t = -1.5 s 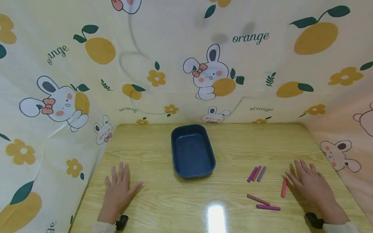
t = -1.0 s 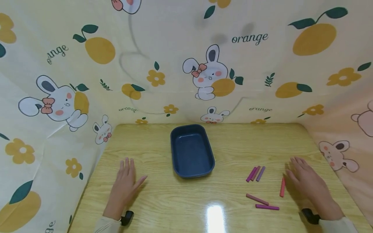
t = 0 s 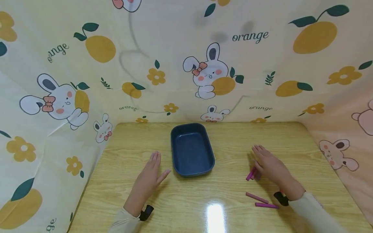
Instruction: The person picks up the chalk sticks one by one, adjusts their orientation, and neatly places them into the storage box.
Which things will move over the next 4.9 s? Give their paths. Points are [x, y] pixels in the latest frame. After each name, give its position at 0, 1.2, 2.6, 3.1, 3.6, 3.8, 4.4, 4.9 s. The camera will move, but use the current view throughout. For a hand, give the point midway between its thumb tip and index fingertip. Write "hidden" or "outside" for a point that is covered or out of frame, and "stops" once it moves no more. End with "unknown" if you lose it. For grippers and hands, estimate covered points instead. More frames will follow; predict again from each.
dark blue storage box: [192, 150] [192, 150] [193, 149] [195, 149] [196, 150] [196, 151] [198, 151] [200, 153]
left hand: [168, 162] [193, 174] [202, 178] [201, 178] [200, 178] [199, 178] [198, 178] [196, 177]
right hand: [256, 155] [218, 155] [216, 155] [218, 156] [219, 157] [220, 158] [222, 161] [224, 164]

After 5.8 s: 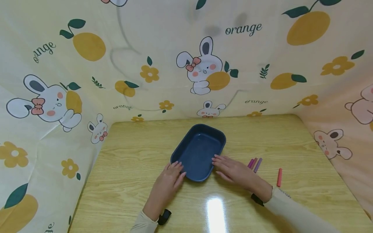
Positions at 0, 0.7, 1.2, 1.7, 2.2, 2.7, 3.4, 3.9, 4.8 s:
dark blue storage box: [199, 152] [199, 154] [200, 155] [201, 157] [201, 158] [200, 159] [200, 161] [199, 163] [201, 166]
left hand: [188, 171] [186, 166] [186, 162] [186, 159] [188, 156] unknown
right hand: [219, 168] [218, 173] [214, 177] [212, 181] [209, 184] [203, 187] [198, 189] [194, 192] [197, 196]

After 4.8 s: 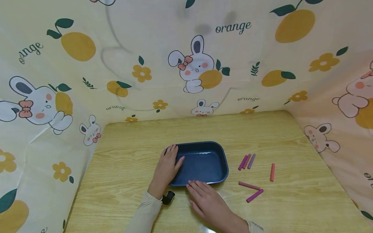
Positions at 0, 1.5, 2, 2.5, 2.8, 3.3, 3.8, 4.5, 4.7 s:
dusty pink chalk stick: [249, 186] [249, 187] [249, 187] [248, 186] [248, 186] [245, 184] [247, 178] [246, 166] [245, 163]
left hand: [184, 152] [176, 174] unknown
right hand: [192, 194] [248, 184] [249, 186] [248, 186] [248, 185] [245, 182] [247, 173] [249, 162] [248, 158]

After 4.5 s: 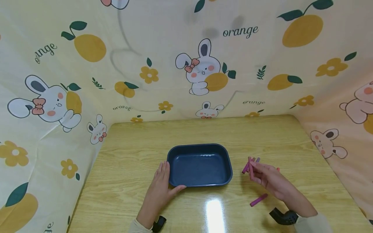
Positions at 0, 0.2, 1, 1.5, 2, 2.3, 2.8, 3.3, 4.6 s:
dusty pink chalk stick: [251, 168] [249, 166] [234, 161] [222, 160] [213, 160] [208, 160] [199, 161] [192, 157] [185, 166]
right hand: [254, 164] [252, 161] [238, 159] [227, 158] [217, 158] [212, 158] [202, 159] [196, 155] [189, 164]

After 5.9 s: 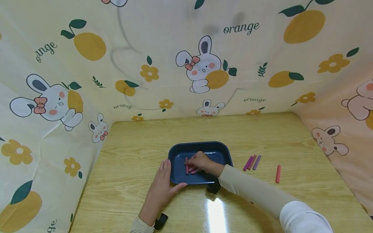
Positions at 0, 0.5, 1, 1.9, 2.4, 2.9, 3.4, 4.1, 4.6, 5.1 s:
right hand: [190, 164] [190, 164] [190, 164] [189, 163] [198, 159] [220, 148] [246, 153] [259, 183] [259, 195] [260, 200]

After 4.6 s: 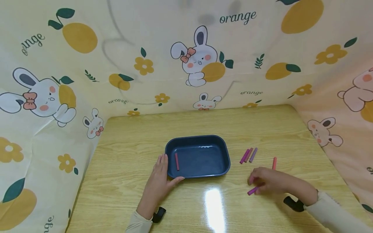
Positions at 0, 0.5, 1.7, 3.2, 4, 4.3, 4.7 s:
magenta chalk stick: [255, 189] [255, 189] [251, 176] [231, 159] [218, 157] [210, 157] [201, 157]
right hand: [255, 188] [256, 192] [251, 179] [232, 154] [221, 151] [214, 151] [205, 152]

